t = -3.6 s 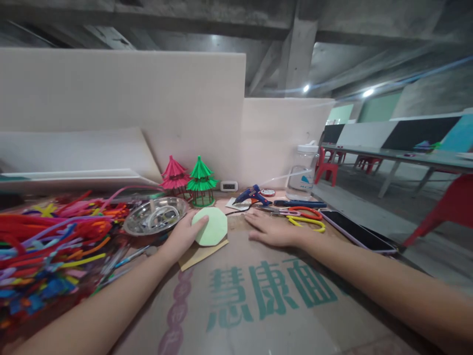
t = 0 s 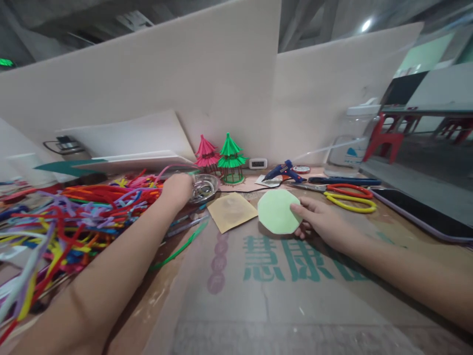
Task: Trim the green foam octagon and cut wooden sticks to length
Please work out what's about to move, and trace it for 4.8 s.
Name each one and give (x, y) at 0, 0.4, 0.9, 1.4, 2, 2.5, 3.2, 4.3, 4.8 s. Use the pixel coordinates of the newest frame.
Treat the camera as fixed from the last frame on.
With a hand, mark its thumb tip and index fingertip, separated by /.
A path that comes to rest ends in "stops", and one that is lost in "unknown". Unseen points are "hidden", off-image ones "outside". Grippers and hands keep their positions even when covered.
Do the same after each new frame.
light green foam octagon: (279, 211) (283, 202) (281, 203) (278, 207) (284, 236) stops
tan square sheet: (232, 211) (235, 210) (236, 182) (198, 190) (203, 189) (200, 182) (196, 174) hidden hidden
left hand: (193, 188)/(195, 189) (236, 213)/(233, 199) (216, 175)/(224, 173) (197, 196)/(197, 195) (196, 209)/(196, 198) (186, 181)/(196, 172) (195, 187)/(191, 189) unknown
right hand: (286, 205)/(284, 210) (292, 198)/(285, 191) (291, 199)/(287, 189) (288, 203)/(285, 191) (286, 212)/(279, 208) (284, 213)/(279, 210) (283, 215)/(278, 212) (289, 215)/(282, 213) (285, 217)/(280, 217)

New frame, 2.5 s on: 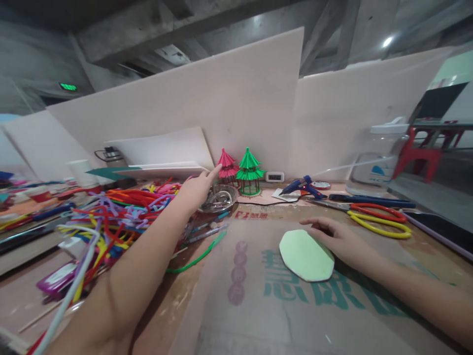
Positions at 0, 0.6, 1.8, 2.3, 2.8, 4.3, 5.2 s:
bundle of wooden chopsticks: hidden hidden hidden hidden hidden (200, 176) (308, 220)
left hand: (210, 189)/(219, 181) (218, 196)/(213, 197) unknown
right hand: (306, 228)/(300, 224) (305, 230)/(299, 227) (311, 230)/(303, 228) (307, 233)/(301, 232) (305, 234)/(299, 235) (303, 238)/(299, 242) (309, 242)/(304, 263)

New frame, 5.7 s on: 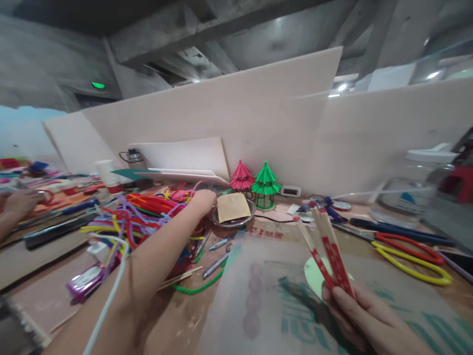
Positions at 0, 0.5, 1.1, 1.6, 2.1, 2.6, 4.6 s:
bundle of wooden chopsticks: (329, 256) (364, 259) (390, 301) (383, 298) (358, 272) (391, 282) (373, 254)
red and clear plastic chopstick wrappers: (333, 266) (363, 262) (403, 313) (395, 311) (363, 280) (396, 296) (359, 253)
left hand: (221, 201)/(219, 195) (345, 218)/(339, 223) (433, 281)/(403, 279) (471, 325)/(417, 308) (428, 282)/(401, 287) (430, 304)/(431, 322) (370, 260)/(357, 284)
right hand: (328, 288)/(329, 314) (356, 274)/(332, 269) unknown

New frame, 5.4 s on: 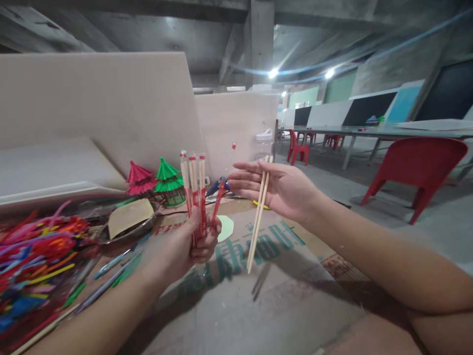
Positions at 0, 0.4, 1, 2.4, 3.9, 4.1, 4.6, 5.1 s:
bundle of wooden chopsticks: (259, 212) (255, 212) (229, 204) (297, 153) (258, 208) (249, 217) (272, 177) (284, 171)
red and clear plastic chopstick wrappers: (205, 209) (228, 226) (235, 224) (199, 203) (235, 235) (237, 236) (223, 226) (180, 197)
left hand: (203, 207)/(216, 232) (242, 249)/(239, 257) (227, 231)/(229, 244) (198, 202)/(194, 220) (221, 229)/(224, 247) (222, 228)/(223, 250) (216, 217)/(212, 234) (182, 201)/(184, 216)
right hand: (256, 162)/(237, 166) (253, 156)/(235, 167) (240, 171)/(249, 196) (321, 106)/(306, 132) (239, 176)/(237, 189) (225, 200)/(236, 217) (269, 142)/(264, 161) (289, 121)/(281, 141)

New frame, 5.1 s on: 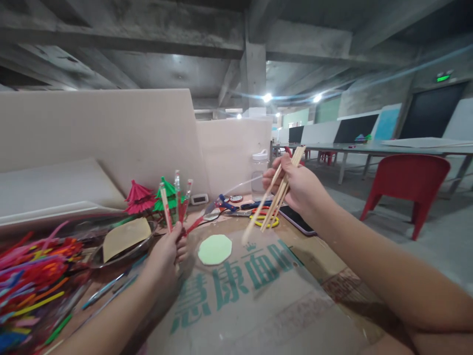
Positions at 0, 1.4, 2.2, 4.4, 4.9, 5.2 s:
bundle of wooden chopsticks: (279, 192) (248, 238) hidden hidden (212, 241) (214, 240)
red and clear plastic chopstick wrappers: (181, 217) (235, 267) (229, 255) hidden hidden hidden
left hand: (183, 221)/(184, 236) (222, 252)/(224, 273) (214, 242)/(216, 259) (215, 239)/(217, 232) (225, 253)/(225, 260) (223, 253)/(228, 260)
right hand: (281, 148)/(276, 165) (233, 220)/(233, 226) unknown

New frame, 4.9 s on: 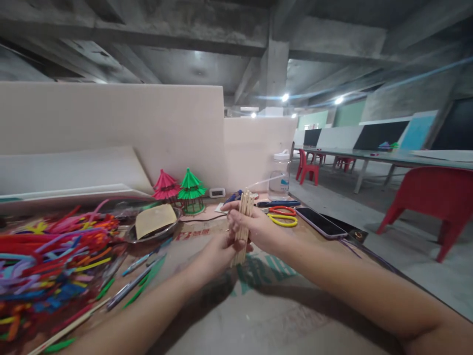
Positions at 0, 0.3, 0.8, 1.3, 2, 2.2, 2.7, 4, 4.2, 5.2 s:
bundle of wooden chopsticks: (242, 229) (242, 228) (243, 229) (245, 230) (247, 230) (246, 229) (248, 226) (224, 228) (220, 228) (224, 220)
left hand: (253, 241)/(250, 248) (251, 241)/(251, 249) (251, 246)/(252, 248) (246, 247)/(241, 252) (245, 254)/(244, 253) (244, 256)/(244, 250) (251, 256)/(255, 235) (219, 232)/(227, 220) (208, 230)/(209, 231) (222, 224)/(219, 230)
right hand: (232, 212)/(226, 211) (238, 219)/(233, 222) (236, 226)/(235, 229) (236, 233)/(234, 232) (236, 232)/(233, 241) (235, 235)/(233, 243) (238, 229)/(236, 230) (235, 233)/(229, 224) (260, 212)/(256, 208) (284, 204)/(283, 199)

